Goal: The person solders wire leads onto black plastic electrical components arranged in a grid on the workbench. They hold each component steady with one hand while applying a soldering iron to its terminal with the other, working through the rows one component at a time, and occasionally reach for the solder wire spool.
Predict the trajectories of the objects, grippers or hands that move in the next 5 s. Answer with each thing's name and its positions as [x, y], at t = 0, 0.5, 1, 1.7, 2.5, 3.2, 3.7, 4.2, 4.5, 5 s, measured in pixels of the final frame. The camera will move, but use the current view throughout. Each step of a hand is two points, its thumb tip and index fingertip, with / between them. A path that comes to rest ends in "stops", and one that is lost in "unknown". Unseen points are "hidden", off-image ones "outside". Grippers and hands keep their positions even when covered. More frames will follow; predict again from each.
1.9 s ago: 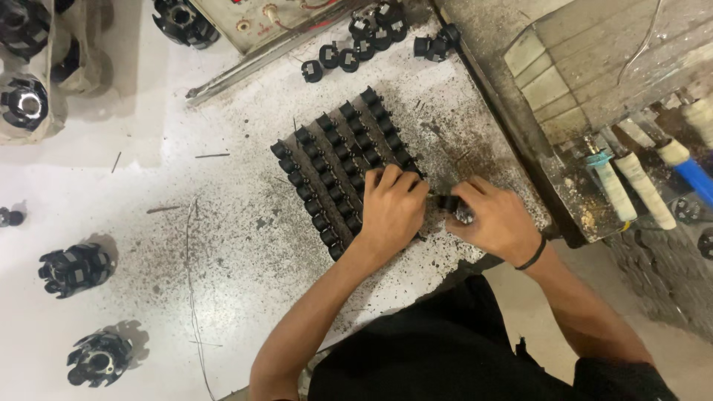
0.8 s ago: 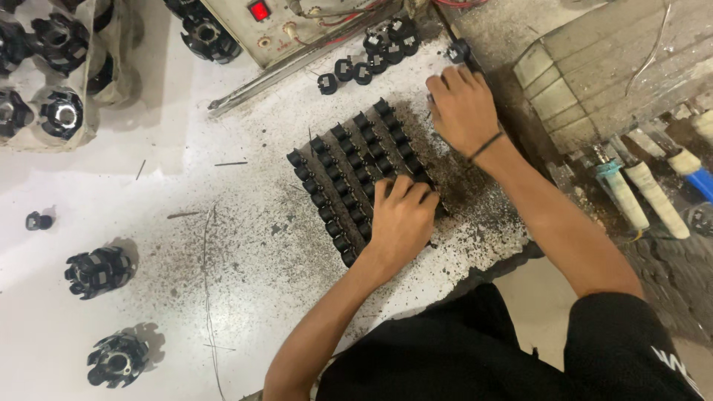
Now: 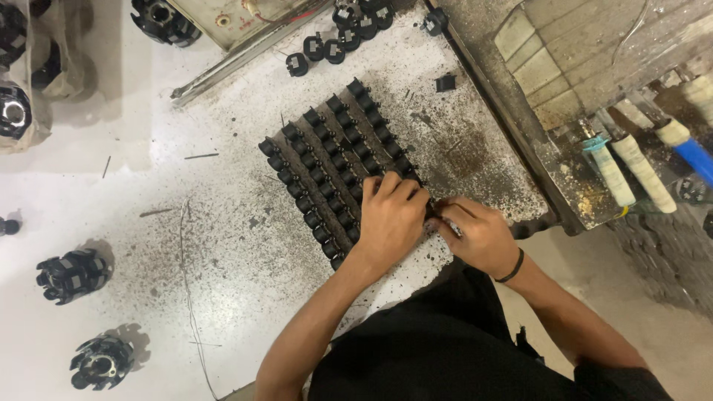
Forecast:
grid tray of black components: [336, 168] [351, 178] [352, 174] [344, 179] stops
white soldering iron with teal collar: [600, 157] [600, 157] [600, 157] [600, 157] [625, 228] [506, 247] [550, 270] [538, 260] [516, 261] [541, 240]
thin length of solder wire: [187, 296] [187, 296] [187, 296] [210, 261] [487, 280] [524, 268] [446, 229] [450, 231] [446, 224] [438, 211]
small black plastic bobbin: [446, 82] [445, 83] [386, 37] [386, 37] [386, 37] [386, 37] hidden hidden hidden hidden
left hand: [420, 206]/[421, 203] [358, 86]/[354, 74] [349, 91]/[345, 67] [186, 188]/[184, 185] [480, 283]/[488, 278] [508, 272]/[516, 263] [430, 253]/[437, 226] [437, 254]/[439, 233] [448, 249]/[449, 231] [424, 233]/[429, 208]
right hand: [433, 224]/[441, 214] [455, 99]/[452, 77] [456, 167]/[458, 157] [478, 199]/[481, 194] [612, 237]/[636, 237] [501, 281]/[522, 225] [561, 276]/[548, 254] [551, 264]/[544, 247] [523, 266]/[529, 245] [557, 245]/[544, 228]

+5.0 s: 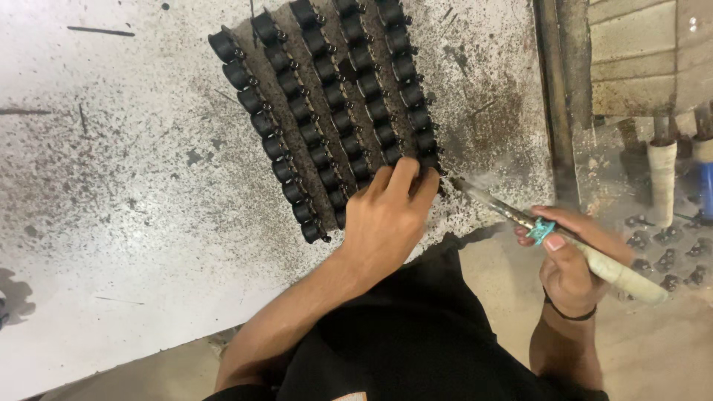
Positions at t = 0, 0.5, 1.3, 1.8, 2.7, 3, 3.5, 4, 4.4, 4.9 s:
white soldering iron with teal collar: [556, 237] [546, 230] [561, 205] [550, 197] [555, 173] [545, 169] [560, 154] [551, 137] [535, 133] [557, 116]
thin length of solder wire: [442, 177] [445, 172] [444, 158] [444, 150] [435, 123] hidden hidden hidden hidden [297, 266]
left hand: [417, 198]/[431, 171] [425, 199]/[432, 179] [410, 191]/[427, 172] [415, 175]/[429, 155] [406, 149]/[420, 126] [415, 154]/[427, 131] [391, 148]/[420, 121] [404, 119]/[415, 105] [418, 118]/[427, 99] [387, 44]/[413, 13]
right hand: [555, 237]/[542, 213] [539, 224]/[537, 203] [561, 198]/[542, 179] [546, 189]/[533, 173] [559, 168]/[540, 157] [535, 160]/[528, 145] [561, 147]/[546, 132] [550, 130]/[544, 119] [515, 121]/[525, 112] [558, 107]/[546, 97]

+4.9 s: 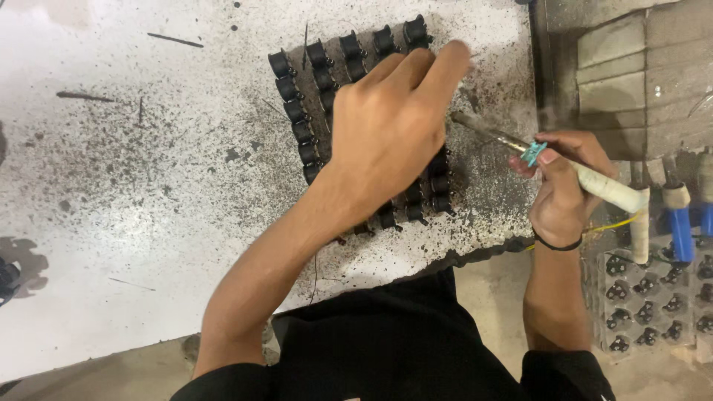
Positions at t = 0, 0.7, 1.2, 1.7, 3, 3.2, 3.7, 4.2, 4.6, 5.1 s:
white soldering iron with teal collar: [548, 159] [530, 145] [548, 139] [541, 152] [534, 144] [542, 144] [542, 124] [534, 112] [545, 102] [540, 96]
thin length of solder wire: [316, 265] [318, 273] [321, 261] [303, 269] [300, 280] [299, 282] [307, 262] [312, 263] [325, 241] [313, 265]
left hand: [417, 84]/[441, 63] [427, 131]/[434, 117] [437, 72]/[461, 42] [412, 116]/[418, 110] [424, 110]/[424, 110] [423, 111]/[425, 110] [414, 93]/[419, 90] [422, 103]/[428, 95] [421, 79]/[432, 65] [408, 75]/[419, 66]
right hand: [549, 152]/[539, 144] [516, 133]/[522, 127] [551, 127]/[544, 115] [536, 145]/[536, 132] [526, 135]/[527, 127] [540, 133]/[537, 125] [538, 116]/[533, 106] [517, 103]/[520, 94] [539, 92]/[536, 82] [536, 87]/[533, 73]

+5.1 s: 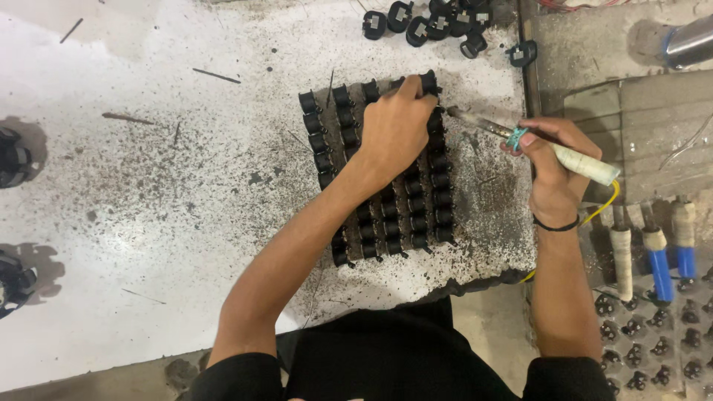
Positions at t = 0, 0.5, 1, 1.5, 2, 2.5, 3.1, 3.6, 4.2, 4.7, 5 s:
white soldering iron with teal collar: [531, 144] [524, 130] [540, 122] [527, 116] [523, 108] [520, 100] [501, 116] [496, 105] [510, 107] [497, 136] [492, 130]
thin length of solder wire: [317, 287] [319, 287] [341, 239] [305, 291] [302, 306] [305, 303] [291, 299] [294, 302] [293, 292] [287, 310] [288, 313]
left hand: [415, 118]/[425, 111] [427, 119]/[434, 112] [425, 104]/[435, 91] [411, 84]/[422, 78] [421, 102]/[427, 94] [421, 83]/[425, 72] [388, 97]/[393, 95] [397, 107]/[405, 95] [394, 86]/[394, 81] [395, 123]/[401, 117] [399, 124]/[406, 113]
right hand: [528, 136]/[526, 124] [515, 125]/[515, 113] [533, 114]/[529, 105] [524, 110]/[521, 98] [514, 107]/[513, 92] [512, 94]/[511, 85] [495, 112]/[491, 99] [485, 101]/[482, 89] [501, 102]/[496, 92] [494, 131]/[489, 118] [481, 124]/[482, 111]

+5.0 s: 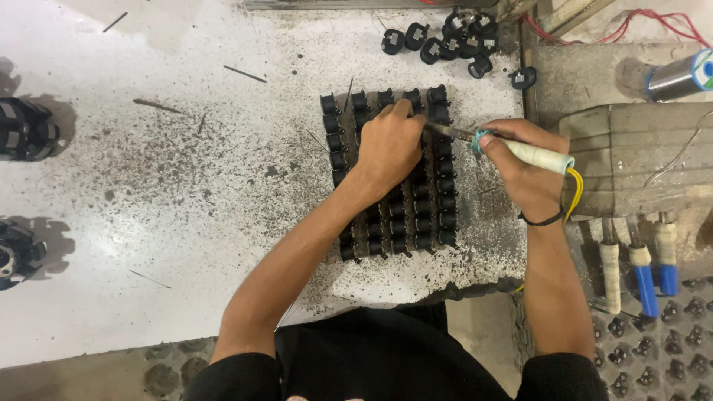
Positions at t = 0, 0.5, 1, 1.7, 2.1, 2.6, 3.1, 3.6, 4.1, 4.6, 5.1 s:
white soldering iron with teal collar: [495, 146] [501, 139] [498, 175] [492, 162] [503, 182] [498, 192] [492, 185] [502, 184] [500, 214] [494, 212] [491, 210]
thin length of solder wire: [286, 312] [354, 225] [420, 140] [414, 141] [410, 141] [411, 145] [411, 149] [411, 153] [422, 174] hidden hidden
left hand: [407, 137]/[413, 127] [416, 114]/[410, 114] [403, 146]/[407, 144] [408, 150]/[412, 141] [399, 149]/[401, 143] [407, 168]/[410, 164] [409, 171]/[414, 159] [398, 160]/[401, 151] [402, 181]/[406, 179] [407, 188]/[411, 180] [406, 187]/[414, 176]
right hand: [485, 140]/[486, 128] [495, 137]/[494, 125] [494, 170]/[494, 158] [481, 155]/[483, 144] [500, 175]/[498, 161] [491, 186]/[493, 173] [480, 178]/[485, 165] [493, 179]/[495, 166] [496, 209]/[496, 194] [485, 204]/[489, 191] [480, 203]/[484, 188]

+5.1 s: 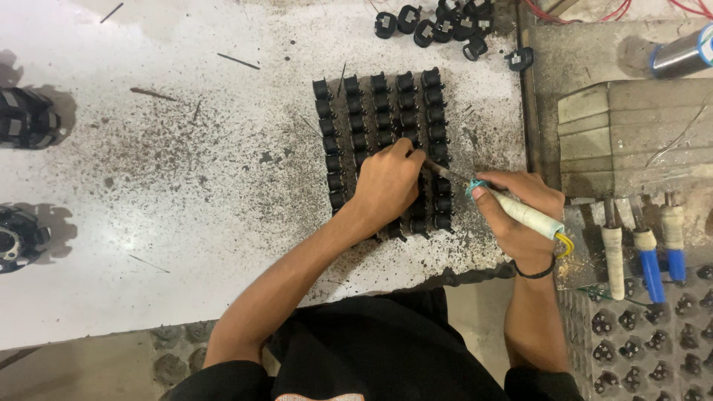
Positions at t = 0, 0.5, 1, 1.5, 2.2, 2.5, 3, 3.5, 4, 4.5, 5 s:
white soldering iron with teal collar: [489, 196] [494, 190] [499, 223] [491, 219] [506, 218] [502, 249] [499, 244] [497, 242] [494, 241] [507, 263] [506, 267]
thin length of solder wire: hidden hidden [419, 178] [419, 175] [418, 172] [419, 196] hidden hidden hidden [419, 211] hidden
left hand: [405, 176]/[413, 164] [410, 160]/[413, 155] [399, 187]/[409, 178] [409, 197]/[414, 186] [397, 183]/[404, 176] [400, 210]/[410, 198] [407, 218]/[414, 205] [413, 220]/[416, 208] [416, 215]/[418, 203] [405, 223]/[413, 209] [416, 238]/[418, 227]
right hand: [478, 189]/[482, 174] [486, 184]/[490, 170] [497, 221]/[499, 204] [481, 214]/[487, 199] [502, 212]/[500, 198] [498, 246]/[502, 232] [490, 237]/[497, 221] [487, 235]/[494, 221] [481, 232]/[488, 219] [504, 256]/[505, 243] [499, 260]/[503, 243]

